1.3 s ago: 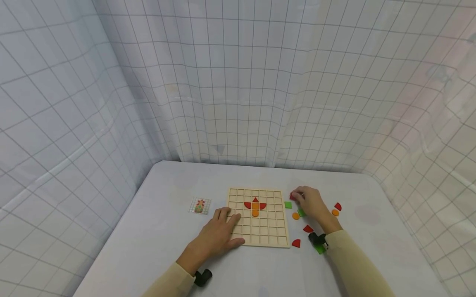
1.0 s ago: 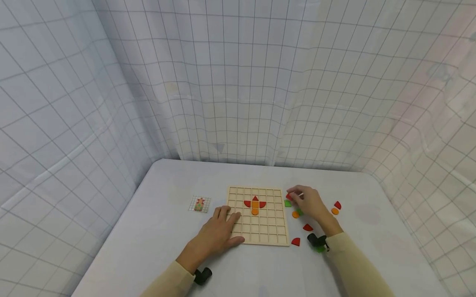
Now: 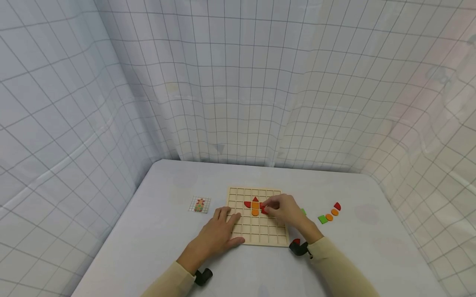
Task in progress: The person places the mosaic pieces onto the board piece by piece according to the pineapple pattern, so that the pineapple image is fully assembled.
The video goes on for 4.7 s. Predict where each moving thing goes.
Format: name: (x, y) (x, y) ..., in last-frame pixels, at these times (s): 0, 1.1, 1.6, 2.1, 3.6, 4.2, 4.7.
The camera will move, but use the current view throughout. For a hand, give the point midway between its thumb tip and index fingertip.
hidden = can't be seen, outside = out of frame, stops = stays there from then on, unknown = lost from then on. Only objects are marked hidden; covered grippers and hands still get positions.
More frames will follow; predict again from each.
right hand: (256, 208) (255, 214) (259, 213) (279, 204) (325, 201) stops

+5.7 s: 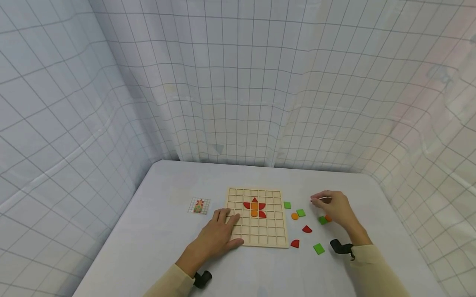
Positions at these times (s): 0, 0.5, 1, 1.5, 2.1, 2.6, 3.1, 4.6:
red quarter-circle piece: (314, 200) (296, 200) (276, 204) (258, 207) (247, 210) stops
right hand: (303, 199) (287, 201) (269, 204) (252, 206) (240, 209) (239, 210) (239, 212) (264, 203)

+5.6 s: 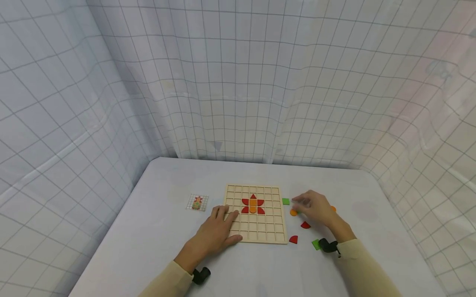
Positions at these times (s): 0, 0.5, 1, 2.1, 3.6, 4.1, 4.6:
green square piece: hidden (299, 208) (299, 208) (284, 207) (256, 217) stops
right hand: (285, 205) (288, 208) (290, 209) (275, 208) (248, 221) (245, 220) (244, 219)

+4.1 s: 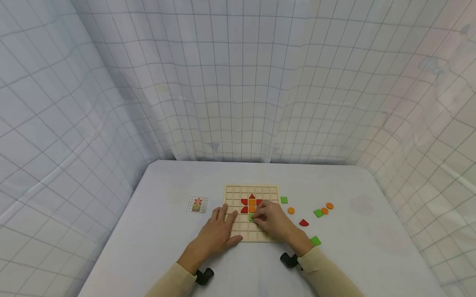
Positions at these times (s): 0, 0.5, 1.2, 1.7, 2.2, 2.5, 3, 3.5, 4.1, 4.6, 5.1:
orange round piece: (291, 210) (291, 210) hidden hidden hidden hidden hidden (291, 211) (291, 211) (289, 212) (276, 215)
right hand: (244, 220) (243, 219) (257, 210) (275, 202) (276, 202) (277, 201) (279, 203) (281, 210) (281, 213) (278, 212) (267, 216)

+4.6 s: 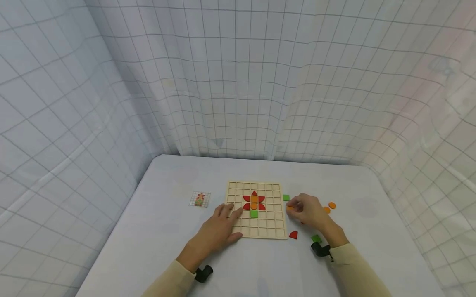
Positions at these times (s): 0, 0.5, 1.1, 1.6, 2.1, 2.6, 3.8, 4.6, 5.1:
orange round piece: (291, 210) (278, 212) (267, 217) (263, 215) stops
right hand: (280, 210) (268, 213) (257, 218) (256, 217) (254, 216) (255, 215) (315, 204) stops

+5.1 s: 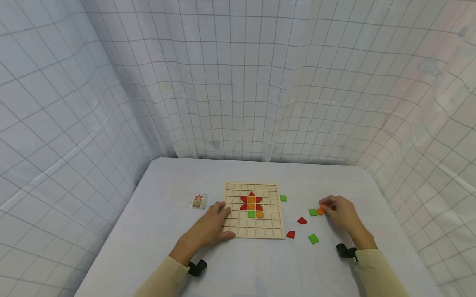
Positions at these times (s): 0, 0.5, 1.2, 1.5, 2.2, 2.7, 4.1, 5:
orange round piece: (324, 206) (319, 205) (276, 208) (258, 211) (246, 214) stops
right hand: (313, 206) (307, 202) (267, 208) (250, 210) (236, 214) (235, 215) (266, 206) (307, 208)

